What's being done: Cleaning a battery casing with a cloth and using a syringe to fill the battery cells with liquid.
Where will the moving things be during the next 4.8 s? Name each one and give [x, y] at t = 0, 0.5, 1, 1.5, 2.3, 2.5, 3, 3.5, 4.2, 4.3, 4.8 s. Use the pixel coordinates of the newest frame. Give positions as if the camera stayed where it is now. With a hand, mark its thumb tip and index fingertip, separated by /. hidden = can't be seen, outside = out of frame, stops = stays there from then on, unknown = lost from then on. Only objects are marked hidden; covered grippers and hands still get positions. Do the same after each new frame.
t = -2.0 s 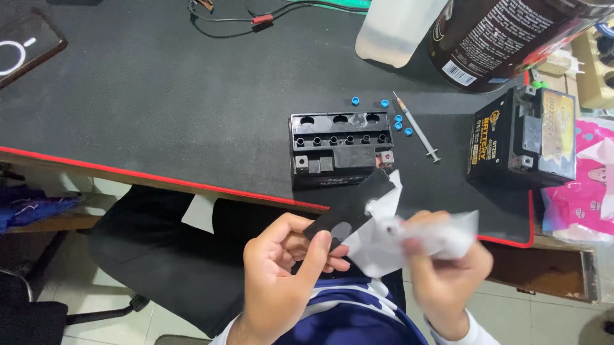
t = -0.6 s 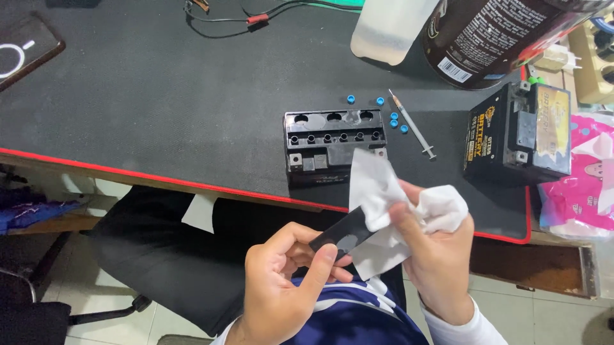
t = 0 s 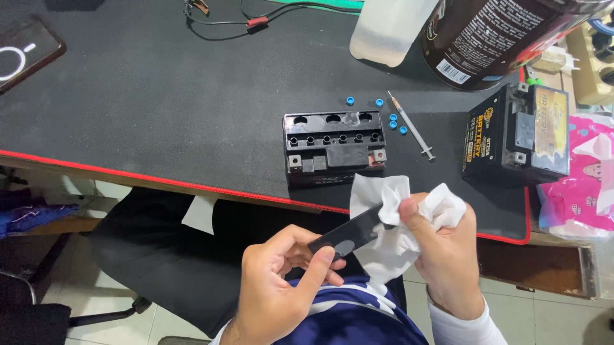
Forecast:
white cleaning cloth: [398, 218] [401, 217] [402, 221] [399, 217] [344, 246] [344, 256] [484, 222] [398, 211] [367, 219] [356, 227] [342, 241]
flat black battery cover strip: [355, 231] [355, 231] [352, 233] [350, 220] [308, 235] [317, 235] [354, 224] [370, 220] [361, 198] [340, 214] [318, 223]
left hand: [332, 250]/[328, 255] [332, 248]/[327, 257] [323, 247]/[323, 250] [319, 238]/[325, 230] [323, 255]/[327, 243] [306, 278]/[329, 239] [321, 246]/[319, 238] [349, 250]/[340, 239] [344, 254]/[339, 254] [331, 241]/[330, 244] [299, 218]/[301, 222]
right hand: [406, 203]/[400, 209] [401, 199]/[393, 210] [407, 197]/[400, 209] [370, 240]/[377, 203] [365, 256]/[356, 214] [374, 265]/[356, 228] [449, 228]/[422, 192] [361, 227]/[347, 211] [372, 221]/[353, 225] [353, 235]/[348, 249] [346, 240]/[351, 253]

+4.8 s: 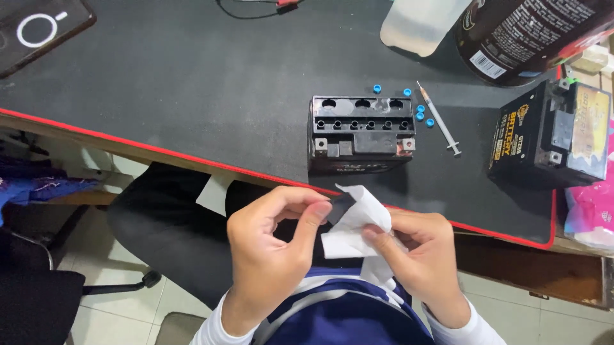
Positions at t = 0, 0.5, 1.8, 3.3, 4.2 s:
white cleaning cloth: [361, 230] [370, 229] [455, 183] [420, 204] [387, 217]
flat black battery cover strip: [340, 209] [344, 220] [342, 183] [391, 237] [351, 216]
left hand: [323, 201]/[324, 206] [335, 215]/[333, 217] [301, 205]/[295, 207] [357, 265]/[358, 263] [329, 230]/[336, 221]
right hand: [365, 228]/[369, 243] [365, 225]/[363, 228] [468, 187]/[464, 183] [437, 223]/[400, 194] [395, 242]/[370, 235]

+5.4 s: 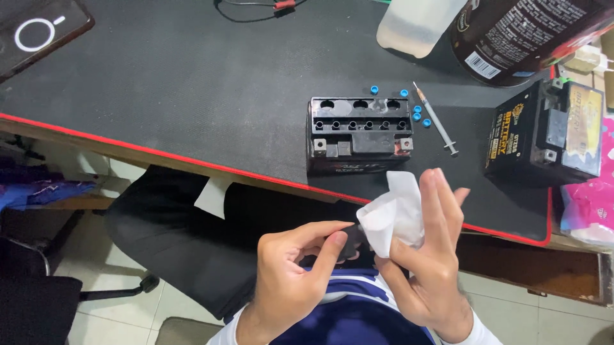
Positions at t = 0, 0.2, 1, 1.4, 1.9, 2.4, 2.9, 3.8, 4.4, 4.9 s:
white cleaning cloth: [395, 213] [407, 208] [435, 213] [376, 227] [378, 229] [394, 223] [396, 227] [504, 216] [545, 204] [544, 207]
flat black battery cover strip: [353, 240] [369, 229] [344, 226] [359, 242] [360, 245] [364, 246] [361, 248] [394, 233] [440, 185] [414, 183]
left hand: [343, 236]/[350, 228] [336, 229]/[345, 214] [353, 237]/[356, 229] [370, 254]/[378, 229] [370, 257]/[374, 245] [373, 260]/[373, 250] [372, 262]/[372, 252] [368, 228]/[381, 226] [434, 192]/[428, 148] [367, 175]/[297, 79]
right hand: [384, 252]/[379, 258] [402, 227]/[401, 238] [446, 218]/[483, 182] [370, 224]/[385, 234] [374, 225]/[393, 238] [373, 228]/[377, 218] [381, 227]/[381, 224] [519, 222]/[547, 183] [558, 199]/[573, 194] [562, 204]/[588, 204]

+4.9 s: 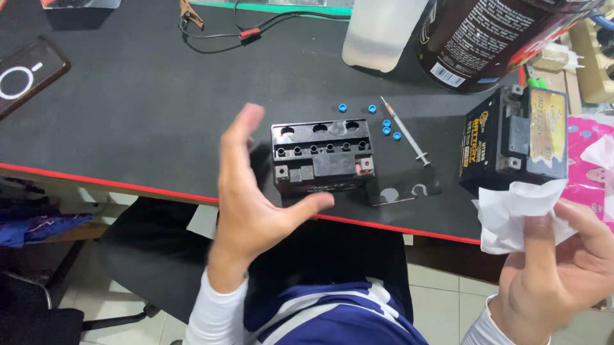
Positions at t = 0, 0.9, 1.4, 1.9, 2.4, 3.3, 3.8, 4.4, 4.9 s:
white cleaning cloth: [518, 213] [282, 135] [285, 115] [284, 136] [284, 134] [286, 127] [335, 126] [312, 127] [327, 129]
black battery with open cells: [322, 156] [303, 154] [302, 150] [302, 151] [303, 150] [302, 151] [307, 152] [301, 158] [309, 149]
left hand: [331, 197]/[252, 110] [301, 192]/[274, 126] [298, 188]/[273, 124] [297, 187]/[274, 123] [298, 186]/[275, 123] [296, 182]/[277, 123] [304, 189]/[276, 123] [294, 177]/[277, 126] [300, 185]/[277, 123]
right hand: [535, 209]/[560, 207] [303, 135]/[287, 137] [291, 112]/[269, 107] [293, 155]/[270, 134] [311, 156]/[272, 135] [312, 122]/[307, 112] [298, 200]/[298, 139] [250, 227]/[263, 153] [339, 171]/[326, 139]

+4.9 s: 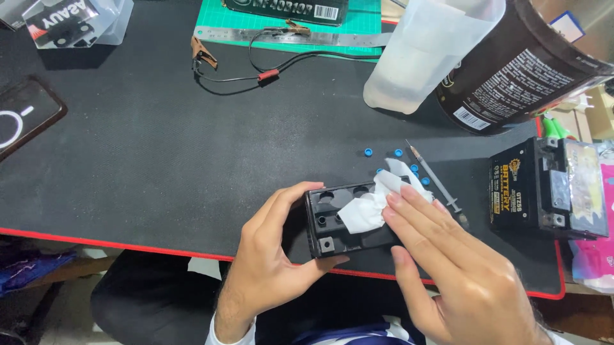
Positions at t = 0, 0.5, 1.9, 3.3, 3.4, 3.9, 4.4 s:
white cleaning cloth: [382, 199] [401, 202] [336, 187] [337, 187] [335, 186] [354, 192] [330, 179]
right hand: [398, 246]/[384, 212] [330, 279]/[338, 217] [332, 213]/[319, 194] [352, 206]/[321, 189] [353, 203]/[322, 192] [373, 214]/[344, 201] [359, 198]/[314, 190]

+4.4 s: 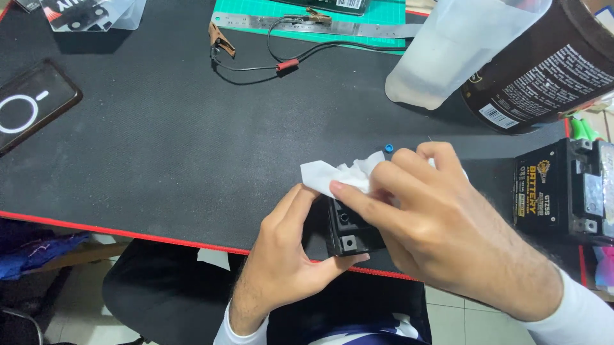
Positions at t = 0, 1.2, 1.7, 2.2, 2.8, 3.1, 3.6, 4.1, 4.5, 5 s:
white cleaning cloth: [353, 176] [366, 183] [367, 183] [409, 181] [483, 195] [447, 198] [444, 201] [435, 204] [425, 201] [426, 195]
black battery with open cells: [374, 218] [375, 218] [376, 220] [380, 218] [386, 215] stops
right hand: [383, 198]/[337, 188] [377, 213]/[345, 196] [389, 210]/[351, 190] [436, 209]/[399, 185] [510, 172]/[495, 141] [462, 204]/[430, 174] [452, 231]/[447, 205] [456, 223]/[429, 196] [447, 231]/[429, 205] [455, 217]/[429, 208]

